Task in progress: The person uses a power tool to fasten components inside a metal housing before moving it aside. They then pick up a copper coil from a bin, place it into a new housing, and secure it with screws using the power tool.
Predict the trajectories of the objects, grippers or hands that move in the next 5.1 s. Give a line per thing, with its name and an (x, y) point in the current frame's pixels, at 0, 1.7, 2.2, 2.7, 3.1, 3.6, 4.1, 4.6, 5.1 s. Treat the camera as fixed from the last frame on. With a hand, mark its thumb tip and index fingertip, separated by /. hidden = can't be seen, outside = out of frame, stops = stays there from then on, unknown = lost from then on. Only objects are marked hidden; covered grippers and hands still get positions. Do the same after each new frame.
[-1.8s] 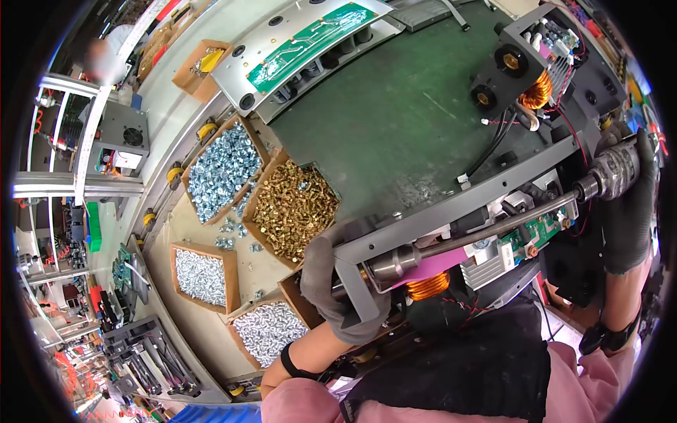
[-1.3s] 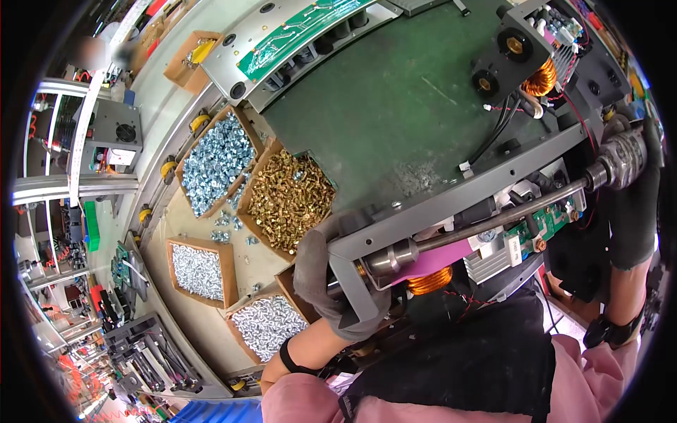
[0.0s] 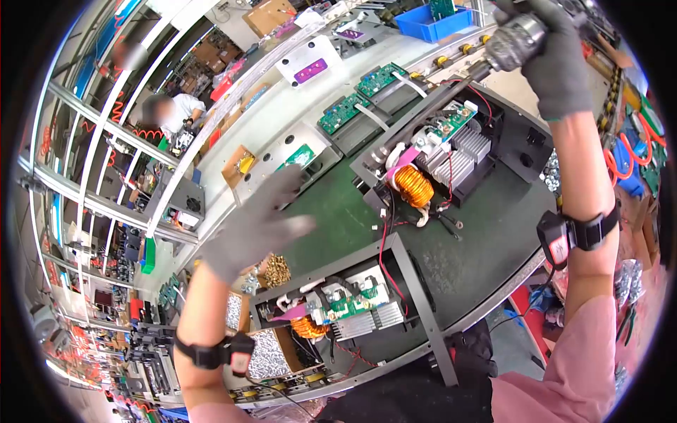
pneumatic socket driver: (510, 47) hidden hidden (440, 89) (454, 74) (355, 48) (206, 55) (254, 62) (269, 66)
orange coiled air hose: (633, 148) (633, 148) (633, 148) (633, 148) (633, 148) (630, 159) (408, 398) outside outside

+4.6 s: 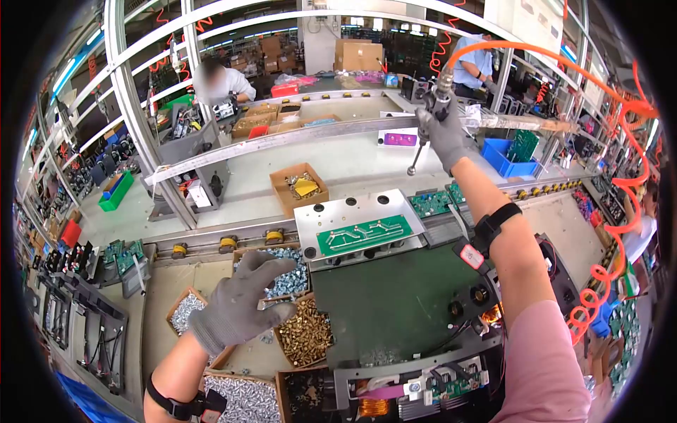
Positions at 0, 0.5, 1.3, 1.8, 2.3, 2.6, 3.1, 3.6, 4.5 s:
pneumatic socket driver: (431, 116) (425, 127) (434, 116) (433, 111) (434, 112) (434, 107) (436, 110) (408, 141) (408, 141)
orange coiled air hose: (633, 174) (607, 167) (613, 199) (625, 119) (645, 233) hidden hidden (616, 306) (616, 306)
left hand: (292, 312)/(290, 267) (352, 276)/(362, 231) (483, 125)/(484, 113) (466, 121)/(467, 103) (467, 121)/(463, 109) (463, 117)/(462, 105) (471, 123)/(469, 113) (423, 136)/(427, 123) (352, 414)/(346, 393)
right hand: (418, 113)/(436, 89) (420, 140)/(435, 111) (425, 137)/(430, 125) (608, 154)/(615, 162) (649, 254)/(643, 233) unknown

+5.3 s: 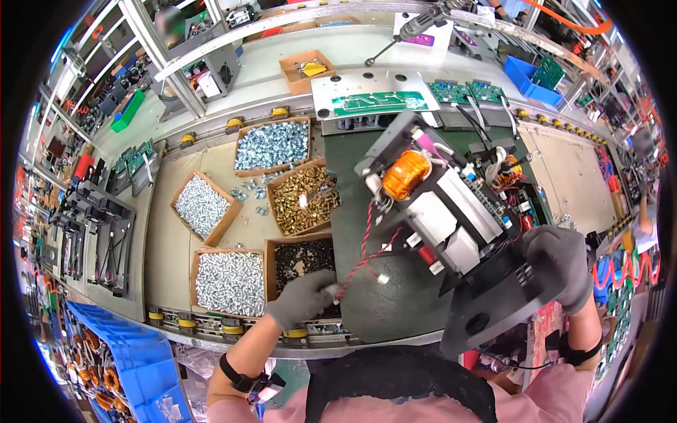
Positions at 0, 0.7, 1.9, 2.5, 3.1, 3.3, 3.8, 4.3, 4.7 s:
assembled housing with coil and circuit board: (460, 227) (596, 192) stops
dark green work pallet: (397, 249) (442, 229) (569, 172) hidden hidden hidden (576, 180) stops
gray-beige work pallet: (114, 233) (114, 233) (114, 233) (114, 233) (128, 243) (133, 238) (154, 225) (225, 217) (238, 234)
gray metal housing with fan: (109, 238) (109, 238) (109, 238) (109, 238) (109, 238) (109, 238) (109, 238) (109, 238) (265, 215)
gray metal housing with fan: (72, 238) (72, 238) (72, 238) (72, 238) (72, 238) (72, 238) (72, 238) (72, 238) (193, 219)
left hand: (340, 285)/(336, 277) (409, 282)/(385, 274) (339, 255)/(346, 247) (149, 243)/(144, 244) (157, 275)/(155, 272) (163, 273)/(158, 266) (197, 269)/(187, 263) (279, 269)/(262, 257) (350, 271)/(328, 254)
right hand: (524, 270)/(537, 257) (485, 311)/(494, 303) (573, 230)/(572, 229) (519, 216)/(521, 202) (501, 234)/(503, 223) (506, 241)/(509, 229) (510, 242)/(515, 233) (543, 239)/(546, 235) (543, 231)/(547, 229)

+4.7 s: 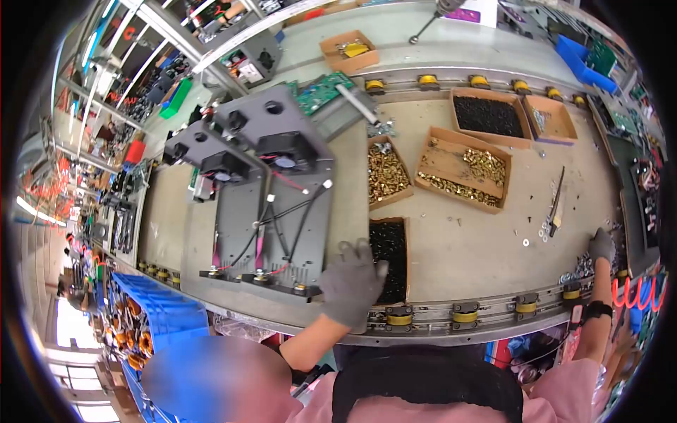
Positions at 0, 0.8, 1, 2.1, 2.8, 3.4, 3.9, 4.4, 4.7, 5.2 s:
gray-beige work pallet: (275, 217) (290, 229) (395, 213) stops
gray metal housing with fan: (296, 201) (328, 195) (323, 195) (465, 192) (482, 201) (472, 195) (453, 184) stops
gray metal housing with fan: (235, 201) (250, 200) (247, 206) (370, 201) (364, 182) (347, 166) stops
black cable with white connector: (301, 217) (301, 217) (301, 217) (301, 217) (301, 217) (488, 208) (298, 245) (326, 250) (338, 263) (358, 269)
small silver bolt: hidden hidden hidden hidden hidden hidden (525, 297) (485, 234) (465, 232) (473, 229)
left hand: (378, 262)/(357, 243) (364, 364)/(395, 336) (215, 288)/(230, 271) (349, 237)/(336, 213) (421, 215)/(432, 193) (436, 215)/(439, 201) (397, 176)/(398, 172) (419, 226)/(421, 223) (437, 235)/(433, 230) (443, 232)/(440, 225)
right hand: (594, 238)/(598, 236) (471, 183)/(457, 179) (452, 223)/(441, 221) (508, 288)/(509, 271) (519, 289)/(516, 278) (496, 306)/(498, 289) (522, 305)/(519, 281) (494, 241)/(485, 224) (481, 219)/(468, 216) (471, 240)/(471, 225)

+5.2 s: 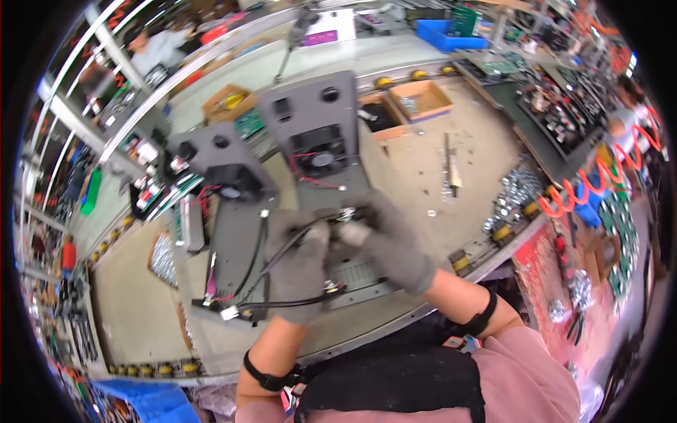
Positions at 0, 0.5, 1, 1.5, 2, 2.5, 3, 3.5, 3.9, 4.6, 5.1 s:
black cable with white connector: (259, 280) (268, 261) (303, 249) (319, 249) (305, 245) (294, 243) (294, 243) (273, 244) (293, 276) (337, 275) (384, 270)
thin metal file: (446, 159) (446, 159) (424, 160) (488, 159) (535, 181) (525, 200) (507, 201) (453, 202) stops
left hand: (323, 228)/(318, 223) (355, 247)/(358, 235) (359, 250)/(362, 241) (358, 253)/(365, 248) (358, 253)/(364, 247) (344, 247)/(349, 246) (358, 252)/(363, 248) (356, 250)/(359, 244) (370, 266)/(357, 255) (346, 269)/(342, 256) (125, 418)/(124, 417)
right hand: (347, 224)/(346, 213) (393, 226)/(389, 207) (442, 178)/(441, 177) (497, 180)/(492, 169) (528, 207)/(530, 191) (531, 207)/(530, 193) (511, 206)/(515, 190) (468, 216)/(469, 196) (366, 276)/(357, 239) (364, 260)/(357, 246) (359, 240)/(350, 227)

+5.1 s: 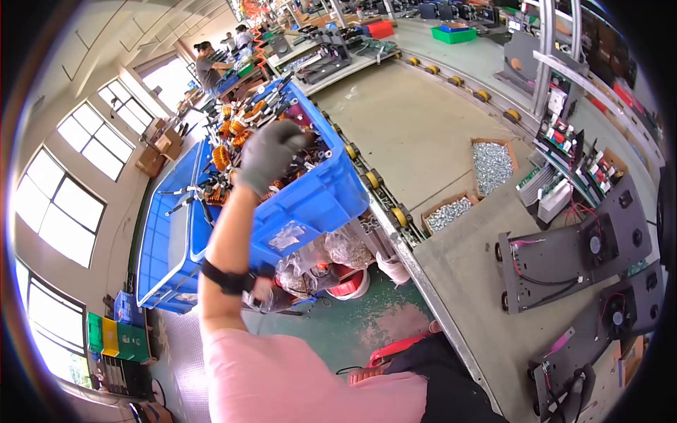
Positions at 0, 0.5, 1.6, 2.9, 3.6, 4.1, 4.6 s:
black cable with white connector: (555, 402) (559, 405) (560, 402) (605, 321) stops
copper coil with leads: hidden (261, 157) (251, 80) (655, 197) hidden (621, 273) (614, 284)
left hand: (305, 143)/(302, 139) (281, 173)/(261, 158) (272, 96)/(256, 81) (657, 182)/(645, 176) (641, 221)/(639, 194) (610, 272)/(613, 250) (605, 265)/(601, 266)
right hand: (580, 378)/(584, 365) (588, 382)/(592, 372) (609, 368)/(616, 355) (596, 357)/(617, 342) unknown

